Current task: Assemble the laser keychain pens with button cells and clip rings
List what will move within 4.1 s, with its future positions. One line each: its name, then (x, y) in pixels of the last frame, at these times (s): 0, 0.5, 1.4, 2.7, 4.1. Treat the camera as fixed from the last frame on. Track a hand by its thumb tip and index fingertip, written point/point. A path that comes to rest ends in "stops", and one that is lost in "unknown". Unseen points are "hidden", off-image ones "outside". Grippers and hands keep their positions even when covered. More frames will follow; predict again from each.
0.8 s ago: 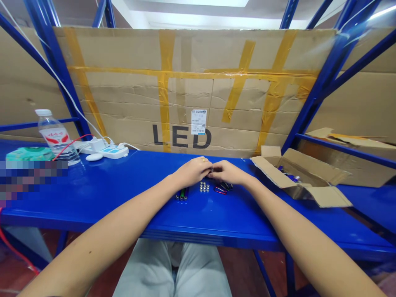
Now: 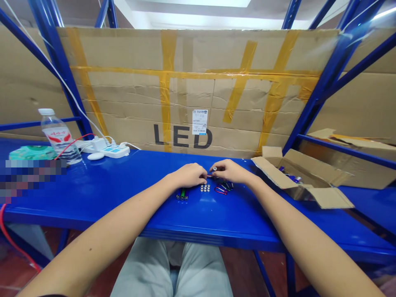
red laser pen: (215, 169) (215, 168) (214, 168) (215, 165) (213, 162)
left hand: (205, 181)/(205, 181) (202, 181)/(204, 182) (212, 166)/(216, 167) (197, 171)/(198, 175) (209, 160)/(208, 162)
right hand: (214, 174)/(211, 175) (214, 173)/(210, 175) (212, 172)/(211, 175) (210, 168)/(209, 172) (212, 163)/(212, 162)

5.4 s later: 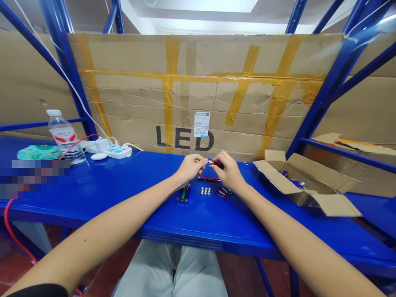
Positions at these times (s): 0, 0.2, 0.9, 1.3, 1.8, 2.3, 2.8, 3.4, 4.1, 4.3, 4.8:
red laser pen: (212, 163) (212, 164) (214, 166) (212, 167) (203, 154) (191, 154) (194, 157) (204, 163) (205, 166) stops
red clip ring: (222, 194) (222, 194) (222, 194) (222, 194) (222, 194) (219, 194) (217, 175) (211, 163) stops
left hand: (210, 159)/(206, 164) (211, 162)/(207, 165) (209, 165)/(207, 167) (210, 166)/(208, 167) (197, 148)/(196, 149) (195, 145)/(194, 150) (199, 149)/(199, 153) (212, 163)/(210, 168) (209, 163)/(206, 166) (209, 162)/(207, 165) (208, 165)/(207, 159)
right hand: (212, 164)/(214, 167) (212, 164)/(211, 169) (209, 169)/(214, 169) (211, 168)/(212, 171) (218, 168)/(225, 175) (218, 197)/(221, 196) (217, 173)/(220, 179) (211, 165)/(206, 164) (209, 168)/(202, 160) (210, 166)/(202, 160) (211, 163)/(206, 160)

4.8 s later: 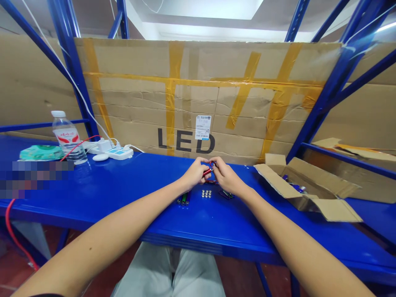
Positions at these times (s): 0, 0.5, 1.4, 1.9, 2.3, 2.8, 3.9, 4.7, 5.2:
red laser pen: (207, 172) (207, 171) (207, 167) (207, 162) (206, 166) (210, 164) (219, 164) (214, 169) (211, 169)
left hand: (210, 168)/(209, 162) (209, 170)/(210, 163) (206, 164)/(208, 162) (206, 161)/(204, 161) (214, 169)/(210, 165) (209, 158)/(208, 162) (189, 146)/(203, 154) (185, 142)/(201, 149) (182, 142)/(208, 152)
right hand: (213, 166)/(207, 163) (213, 166)/(209, 164) (217, 166)/(212, 165) (219, 168)/(214, 164) (211, 169)/(213, 172) (213, 168)/(215, 172) (218, 165)/(218, 169) (214, 168)/(213, 173) (211, 170)/(208, 172)

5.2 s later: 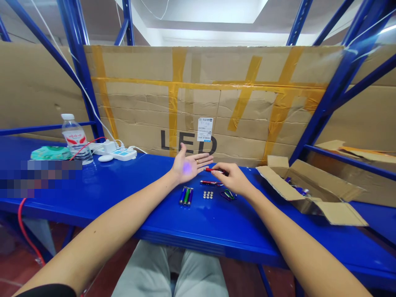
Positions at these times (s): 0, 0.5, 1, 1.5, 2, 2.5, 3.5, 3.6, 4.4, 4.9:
left hand: (184, 143)/(209, 153) (185, 143)/(211, 154) (187, 144)/(211, 154) (189, 145)/(210, 155) (188, 145)/(209, 155) (188, 145)/(209, 156) (192, 145)/(210, 157) (208, 157)/(211, 163) (207, 162)/(205, 162) (208, 172)/(207, 173)
right hand: (212, 171)/(209, 173) (211, 173)/(207, 174) (213, 172)/(211, 175) (214, 164)/(211, 170) (211, 169)/(206, 169) (212, 174)/(204, 174) (212, 172)/(205, 171) (212, 170)/(210, 170) (221, 169)/(222, 166) (223, 174)/(218, 174)

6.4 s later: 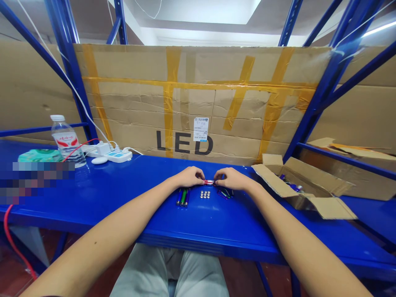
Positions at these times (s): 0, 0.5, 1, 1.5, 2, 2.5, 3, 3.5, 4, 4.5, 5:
purple laser pen: (187, 196) (187, 196) (187, 196) (187, 196) (188, 202) (203, 205) (219, 172) stops
silver button cell: hidden hidden hidden hidden hidden hidden (205, 195) (202, 194) (199, 188) (199, 190) hidden
left hand: (204, 183)/(205, 181) (205, 182)/(205, 181) (202, 177)/(203, 176) (189, 187)/(190, 188) (190, 187)/(189, 187) (193, 188)/(192, 186) (204, 199)/(205, 196) (200, 195)/(201, 195) (198, 187)/(201, 188) (196, 190)/(199, 191) (198, 190)/(200, 191)
right hand: (217, 183)/(214, 183) (217, 185)/(214, 181) (216, 182)/(213, 179) (197, 194)/(188, 193) (195, 199)/(188, 200) (201, 218)/(202, 214) (221, 176)/(224, 174) stops

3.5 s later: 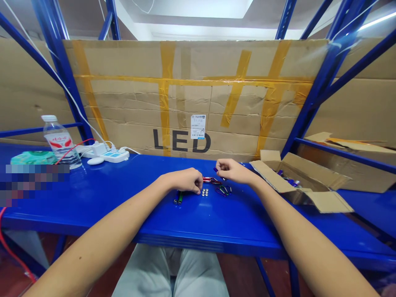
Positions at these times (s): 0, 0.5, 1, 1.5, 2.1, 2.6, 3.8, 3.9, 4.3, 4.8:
left hand: (199, 193)/(199, 193) (196, 185)/(199, 186) (194, 188)/(197, 189) (196, 188)/(198, 189) (195, 188)/(198, 188) (196, 185)/(198, 186) (212, 167)/(214, 169) (212, 168)/(215, 169) (199, 176)/(203, 179) (198, 186)/(199, 190)
right hand: (219, 174)/(221, 173) (219, 174)/(221, 173) (219, 176)/(221, 174) (219, 176)/(221, 174) (218, 175)/(217, 170) (215, 175)/(213, 168) (209, 175)/(209, 172) (208, 175)/(209, 172) (213, 172)/(212, 169) (211, 175)/(210, 173)

